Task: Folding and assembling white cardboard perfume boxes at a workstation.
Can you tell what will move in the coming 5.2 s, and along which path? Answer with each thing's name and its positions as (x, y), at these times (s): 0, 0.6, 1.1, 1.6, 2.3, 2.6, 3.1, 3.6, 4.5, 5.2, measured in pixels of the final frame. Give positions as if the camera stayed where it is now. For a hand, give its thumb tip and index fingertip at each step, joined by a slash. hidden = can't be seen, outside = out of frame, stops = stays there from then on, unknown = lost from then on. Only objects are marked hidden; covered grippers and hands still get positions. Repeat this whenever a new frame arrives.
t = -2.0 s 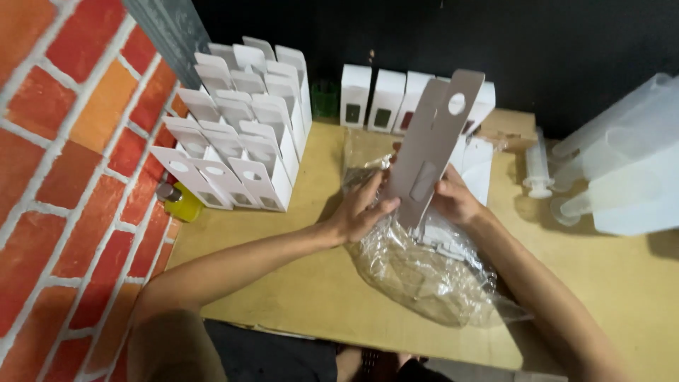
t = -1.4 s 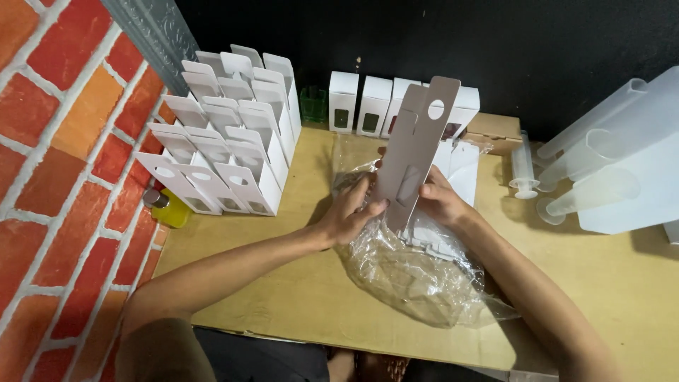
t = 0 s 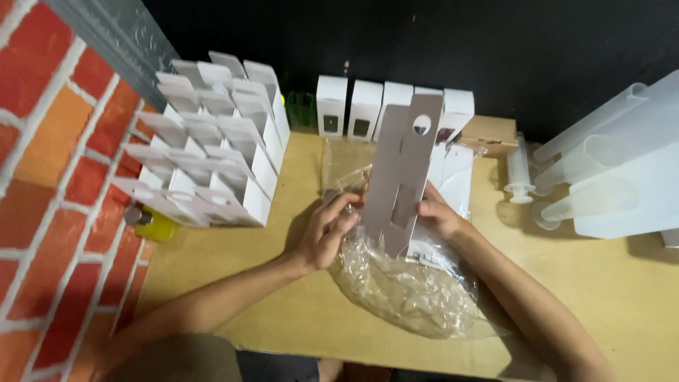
white cardboard perfume box: (400, 175) (398, 171) (384, 173) (366, 183) (362, 186) (362, 185) (361, 184) (370, 179) (364, 180) (363, 181)
left hand: (355, 215)/(363, 202) (347, 189)/(357, 173) (359, 161)/(363, 148) (361, 171)/(362, 155) (367, 180)/(376, 167) (370, 180)/(378, 167) (372, 180)/(378, 169) (376, 183)/(374, 156) (369, 182)/(375, 166) (373, 182)/(374, 171)
right hand: (415, 208)/(369, 168) (417, 183)/(375, 173) (391, 175)/(369, 184) (367, 210)/(362, 192) (357, 208)/(357, 192) (359, 208)/(360, 195) (359, 208)/(360, 195) (367, 190)/(358, 184) (360, 198)/(360, 194) (358, 198)/(358, 194)

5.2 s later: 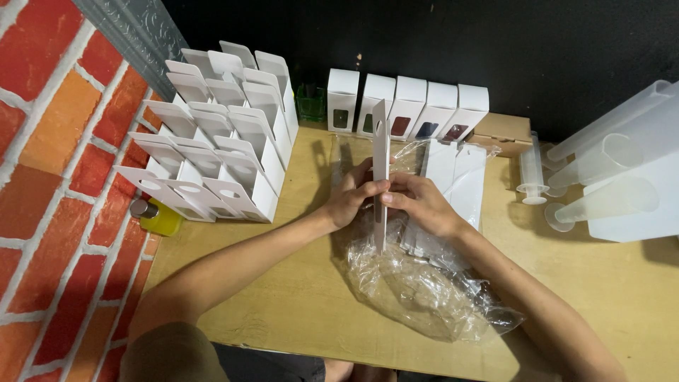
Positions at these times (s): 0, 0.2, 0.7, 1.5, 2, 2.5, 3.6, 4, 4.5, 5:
left hand: (392, 179)/(392, 169) (393, 181)/(392, 171) (390, 182)/(391, 185) (392, 180)/(386, 199) (393, 176)/(385, 200) (390, 174)/(378, 191) (401, 177)/(386, 190) (394, 180)/(380, 196) (402, 171)/(381, 185) (399, 173)/(380, 184)
right hand: (376, 195)/(374, 191) (375, 194)/(373, 191) (372, 192)/(376, 192) (375, 191)/(380, 196) (371, 187)/(376, 195) (367, 188)/(377, 198) (368, 192)/(378, 197) (371, 193)/(381, 198) (369, 191)/(382, 199) (395, 175)/(407, 205)

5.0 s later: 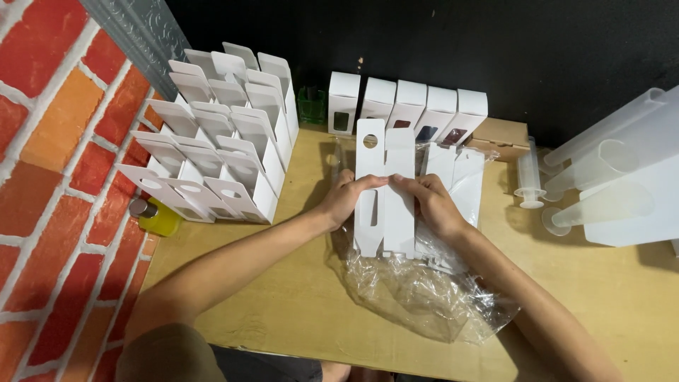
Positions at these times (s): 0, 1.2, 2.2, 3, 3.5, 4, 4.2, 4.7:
left hand: (400, 175)/(380, 187) (386, 175)/(370, 185) (400, 177)/(382, 186) (397, 183)/(385, 194) (408, 174)/(386, 185) (399, 176)/(379, 191) (390, 184)/(374, 197) (370, 145)/(363, 163)
right hand: (395, 178)/(406, 208) (377, 198)/(391, 207) (374, 199)/(385, 204) (374, 199)/(387, 203) (374, 187)/(389, 204) (377, 186)/(391, 204) (381, 192)/(397, 210) (402, 177)/(393, 197)

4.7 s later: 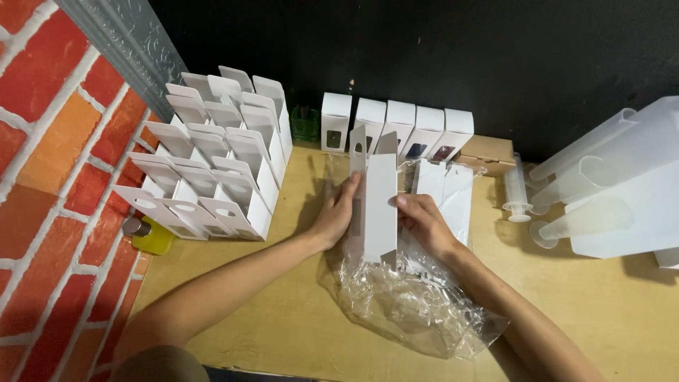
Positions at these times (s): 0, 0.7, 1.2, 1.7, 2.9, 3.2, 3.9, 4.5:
white cardboard perfume box: (375, 202) (379, 212) (385, 212) (378, 199) (384, 212) (382, 207) stops
left hand: (362, 166)/(357, 181) (384, 187)/(386, 183) (393, 200)/(375, 209) (380, 171)/(370, 190) (401, 199)/(387, 209) (399, 186)/(383, 201) (396, 201)/(386, 209) (406, 195)/(383, 205)
right hand: (394, 196)/(386, 215) (393, 203)/(383, 174) (381, 209)/(389, 173) (399, 188)/(379, 174) (375, 226)/(390, 168) (381, 216)/(392, 165) (386, 217)/(391, 174) (377, 217)/(382, 176)

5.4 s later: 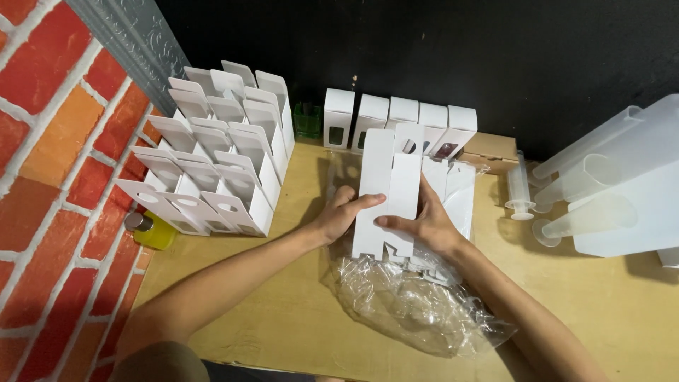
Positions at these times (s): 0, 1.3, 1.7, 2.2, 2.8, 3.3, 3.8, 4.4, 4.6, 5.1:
white cardboard perfume box: (387, 195) (382, 203) (384, 205) (384, 205) (384, 205) (385, 205) (391, 199) (385, 210) (390, 197) (387, 184)
left hand: (402, 198)/(380, 212) (356, 175)/(384, 178) (357, 176)/(384, 179) (359, 177)/(386, 182) (360, 176)/(387, 186) (358, 174)/(385, 179) (374, 181)/(379, 180) (374, 183)/(388, 167) (373, 197)/(395, 180) (379, 206)/(386, 161)
right hand: (382, 223)/(394, 175) (382, 224)/(378, 206) (383, 226)/(382, 208) (384, 225)/(383, 209) (385, 225)/(383, 212) (381, 222)/(379, 210) (420, 193)/(394, 196) (397, 218)/(389, 177) (400, 197)/(390, 180) (390, 223)/(393, 160)

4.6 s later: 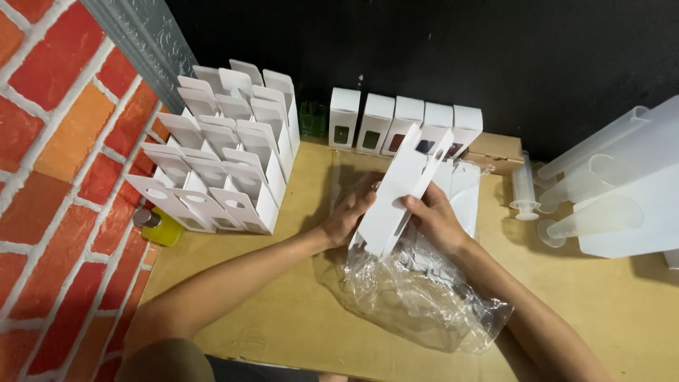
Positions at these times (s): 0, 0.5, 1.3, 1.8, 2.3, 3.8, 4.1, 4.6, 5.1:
white cardboard perfume box: (395, 195) (392, 182) (402, 156) (403, 144) (406, 155) (401, 209) (404, 149) (404, 214) (405, 190)
left hand: (378, 195)/(400, 179) (384, 204)/(391, 160) (388, 205)/(388, 163) (390, 198)/(390, 168) (386, 201)/(384, 178) (382, 203)/(383, 175) (387, 204)/(385, 183) (391, 216)/(393, 181) (391, 217)/(388, 188)
right hand: (404, 196)/(395, 179) (394, 221)/(398, 159) (398, 214)/(404, 163) (396, 201)/(397, 169) (385, 208)/(396, 164) (399, 224)/(399, 179) (388, 213)/(395, 181) (396, 212)/(392, 184) (389, 226)/(391, 196)

